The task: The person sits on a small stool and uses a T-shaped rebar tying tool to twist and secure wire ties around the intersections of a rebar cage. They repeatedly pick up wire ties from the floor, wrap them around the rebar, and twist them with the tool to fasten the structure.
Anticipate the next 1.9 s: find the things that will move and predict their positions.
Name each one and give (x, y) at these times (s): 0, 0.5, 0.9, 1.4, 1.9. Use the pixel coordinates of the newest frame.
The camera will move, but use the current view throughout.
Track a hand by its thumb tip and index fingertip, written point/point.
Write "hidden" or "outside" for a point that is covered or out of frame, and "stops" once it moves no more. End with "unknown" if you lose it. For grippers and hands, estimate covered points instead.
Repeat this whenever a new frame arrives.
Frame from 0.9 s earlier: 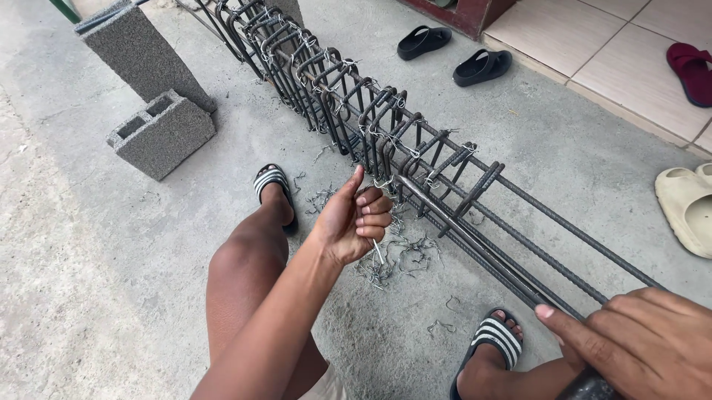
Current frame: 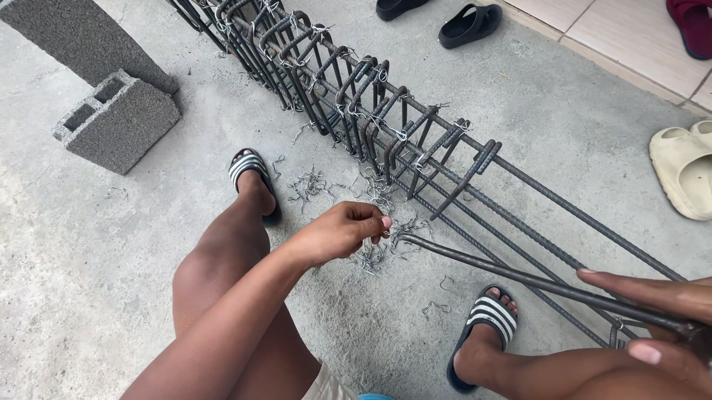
T-shaped metal rebar tying tool: (551, 287) (519, 286) (534, 290) (543, 277) (547, 277)
silver wire tie: (378, 226) (362, 212) (349, 227) (344, 231) (315, 284)
left hand: (390, 219)/(384, 242) (365, 200)/(369, 216) (350, 241)/(379, 245) (352, 216)/(383, 225) (363, 219)/(389, 250)
right hand: (625, 345)/(587, 276) (584, 328)/(543, 287) (618, 337)/(564, 290) (644, 317)/(584, 275) (650, 320)/(587, 274)

